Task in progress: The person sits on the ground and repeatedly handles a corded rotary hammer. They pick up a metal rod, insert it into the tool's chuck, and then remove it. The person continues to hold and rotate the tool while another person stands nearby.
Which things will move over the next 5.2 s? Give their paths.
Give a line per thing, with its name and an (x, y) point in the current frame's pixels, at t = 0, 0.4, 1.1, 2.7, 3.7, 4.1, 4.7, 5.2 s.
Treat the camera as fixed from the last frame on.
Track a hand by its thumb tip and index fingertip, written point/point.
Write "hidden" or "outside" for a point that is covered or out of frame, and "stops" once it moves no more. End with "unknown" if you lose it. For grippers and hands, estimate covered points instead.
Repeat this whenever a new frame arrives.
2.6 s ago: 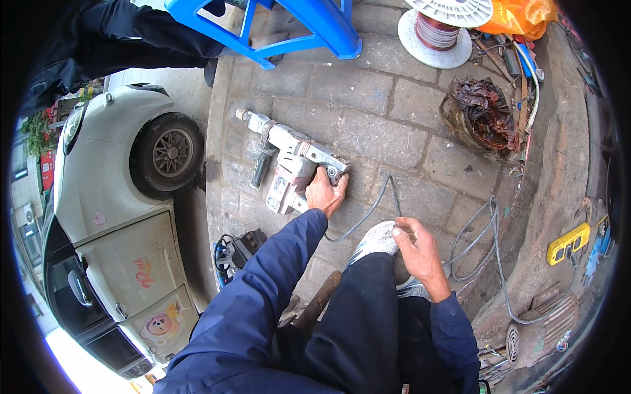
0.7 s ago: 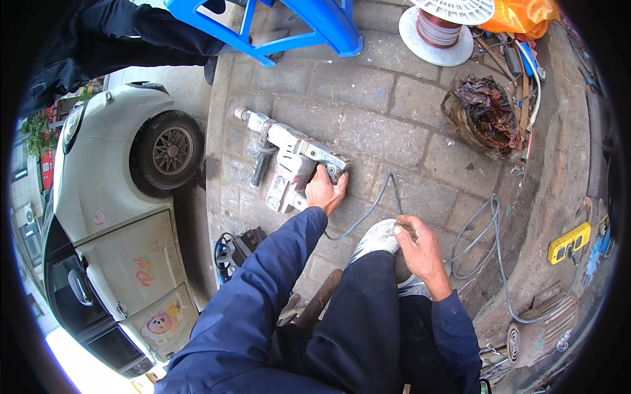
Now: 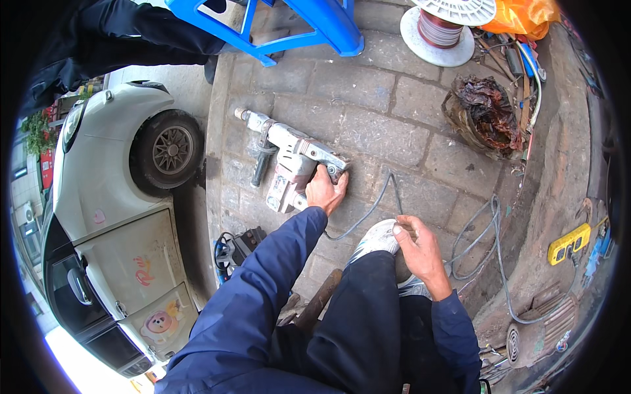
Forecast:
silver corded rotary hammer: (294, 158) (294, 158) (294, 158) (293, 158) (326, 159) (327, 159) (328, 164) (329, 165)
left hand: (345, 173)/(327, 174) (345, 172)/(327, 173) (345, 173)/(327, 174) (344, 172)/(326, 174) (380, 183)/(362, 178) (380, 186)/(362, 180) (381, 190)/(362, 181) (380, 191)/(359, 179)

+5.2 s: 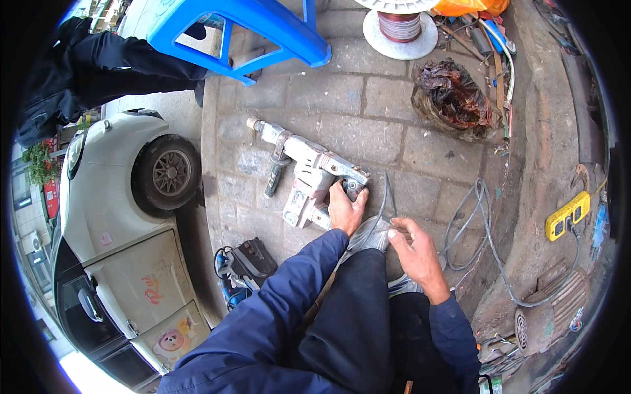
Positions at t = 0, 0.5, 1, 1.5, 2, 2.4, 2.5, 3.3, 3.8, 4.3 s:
left hand: (363, 190)/(342, 181) (363, 188)/(344, 182) (363, 190)/(345, 183) (363, 191)/(345, 183) (363, 188)/(346, 184) (357, 188)/(336, 181) (357, 189)/(336, 181) (351, 185)/(330, 179) stops

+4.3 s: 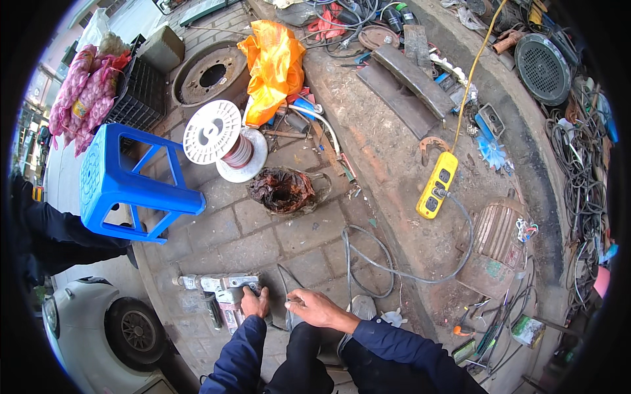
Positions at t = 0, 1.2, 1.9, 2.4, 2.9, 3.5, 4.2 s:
silver corded rotary hammer: (225, 292) (229, 296) (230, 292) (222, 311) stops
left hand: (266, 288)/(250, 292) (268, 290)/(253, 291) (270, 288)/(254, 288) (270, 290)/(263, 278) (395, 325)/(410, 295) (443, 339)/(450, 315) (448, 344)/(448, 350)
right hand: (287, 305)/(289, 295) (284, 305)/(287, 296) (339, 295)/(340, 289) (452, 288)/(443, 304) (409, 299)/(375, 276) (460, 321)/(434, 292) (431, 323)/(405, 337)

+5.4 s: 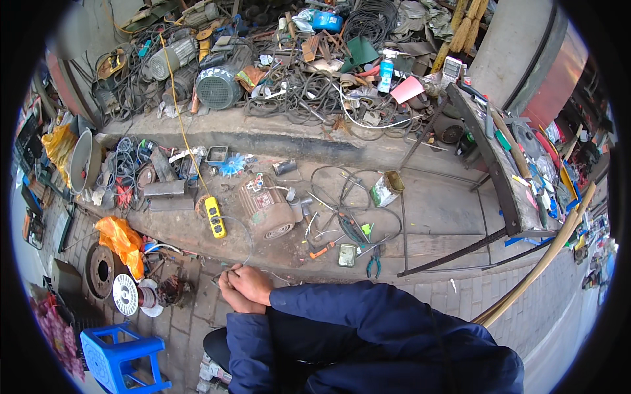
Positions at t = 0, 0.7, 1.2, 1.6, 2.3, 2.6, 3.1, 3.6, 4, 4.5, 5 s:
silver corded rotary hammer: (212, 373) (212, 373) (212, 373) (212, 373) (212, 373) (212, 373) (212, 373) (212, 373) (208, 366) (193, 354) (194, 357)
left hand: (225, 270)/(241, 266) (240, 260)/(252, 251) (242, 257)/(254, 248) (239, 257)/(252, 248) (237, 263)/(250, 254) (234, 263)/(247, 253) (181, 314)/(184, 304) (245, 378)/(247, 387) (247, 367)/(239, 376) (230, 352)/(223, 362) (218, 325)/(219, 337)
right hand: (231, 272)/(235, 281) (243, 258)/(248, 267) (245, 254)/(252, 264) (242, 256)/(250, 265) (251, 254)/(257, 261) (252, 249)/(257, 258) (183, 278)/(196, 282) (230, 349)/(231, 334) (231, 355)/(236, 346) (218, 338)/(224, 329) (227, 321)/(229, 318)

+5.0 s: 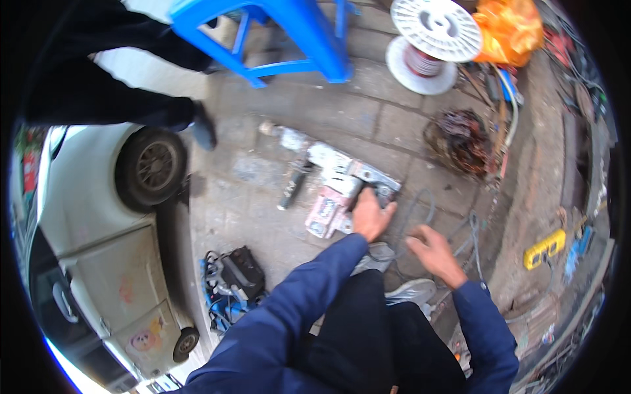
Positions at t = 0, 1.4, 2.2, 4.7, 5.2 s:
left hand: (394, 203)/(371, 193) (389, 194)/(370, 192) (388, 193)/(368, 191) stops
right hand: (409, 241)/(410, 235) (396, 274)/(391, 272) stops

